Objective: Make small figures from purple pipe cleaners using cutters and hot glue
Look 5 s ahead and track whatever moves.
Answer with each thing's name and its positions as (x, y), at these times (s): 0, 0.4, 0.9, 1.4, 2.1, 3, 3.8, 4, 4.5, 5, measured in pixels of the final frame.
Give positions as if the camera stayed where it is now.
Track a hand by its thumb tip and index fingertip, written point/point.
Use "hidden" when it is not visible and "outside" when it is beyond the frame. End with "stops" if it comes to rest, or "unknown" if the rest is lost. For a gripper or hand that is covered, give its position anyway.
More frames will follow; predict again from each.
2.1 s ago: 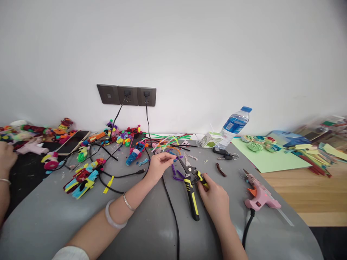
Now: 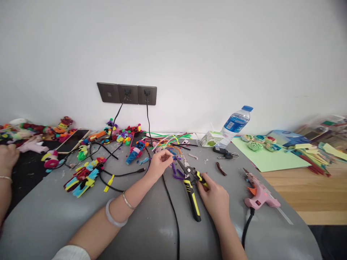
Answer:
black and yellow cutters: (192, 183) (193, 183) (193, 183) (193, 184) (193, 184) (193, 184) (208, 182) (213, 180) (207, 178) (211, 179)
bunch of purple pipe cleaners: (176, 157) (175, 157) (176, 157) (169, 158) (168, 159) (171, 156) (166, 162) (166, 162) (169, 158) (162, 157)
left hand: (175, 158)/(172, 159) (176, 158)/(174, 158) (173, 158)/(176, 157) (171, 158)/(175, 159) (171, 157)/(175, 158) (166, 154)/(168, 156) (169, 154)/(171, 152) (170, 153)/(171, 152) (173, 161)/(175, 161) (176, 164)/(175, 164)
right hand: (199, 182)/(198, 177) (200, 182)/(198, 177) (200, 182)/(198, 179) (200, 182)/(197, 179) (199, 182)/(197, 180) (201, 183)/(198, 179) (210, 184)/(207, 180) (219, 188)/(217, 183) (213, 178)/(208, 172) (188, 169)/(184, 166)

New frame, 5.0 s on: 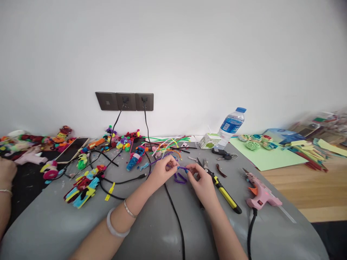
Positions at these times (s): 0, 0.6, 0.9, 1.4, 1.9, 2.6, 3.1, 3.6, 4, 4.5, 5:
bunch of purple pipe cleaners: (163, 162) (162, 170) (162, 170) (166, 166) (169, 163) (168, 165) hidden hidden hidden hidden hidden
long purple pipe cleaner: hidden hidden hidden hidden hidden hidden hidden (196, 148) (197, 159) (190, 157) (189, 155)
left hand: (177, 168)/(175, 168) (192, 190)/(203, 186) (190, 192)/(194, 201) (168, 164)/(172, 164) (167, 161)/(170, 162) (164, 160)/(166, 160) (172, 159)/(172, 164) (175, 161)/(176, 165) (178, 166)/(179, 163) (175, 164)/(177, 163) (171, 171)/(179, 172)
right hand: (189, 172)/(185, 170) (192, 170)/(186, 162) (193, 169)/(187, 161) (191, 169)/(187, 163) (191, 170)/(186, 163) (181, 164)/(176, 162) (178, 161)/(175, 161) (190, 155)/(191, 154) (186, 160)/(189, 161) (186, 159)/(185, 159) (184, 158)/(184, 157)

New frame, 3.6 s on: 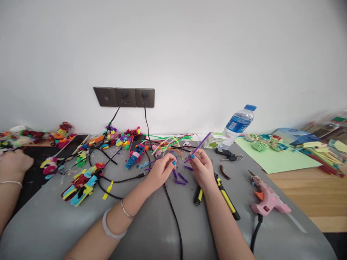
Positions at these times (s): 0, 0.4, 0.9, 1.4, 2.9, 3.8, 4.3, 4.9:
long purple pipe cleaner: (198, 147) (199, 160) (192, 157) (191, 155) (191, 159) stops
short purple pipe cleaner piece: (175, 175) (175, 175) (175, 175) (176, 175) (173, 162) (167, 162) (174, 160) (176, 163)
left hand: (175, 161)/(176, 165) (178, 167)/(179, 163) (175, 164)/(177, 162) (171, 171)/(179, 171) (173, 163)/(176, 161) stops
right hand: (191, 155)/(193, 154) (187, 160)/(190, 161) (187, 159)/(186, 159) (185, 158)/(185, 157) (184, 160)/(184, 159) (183, 159)/(182, 160) (182, 160)/(183, 162) (182, 160)/(183, 163)

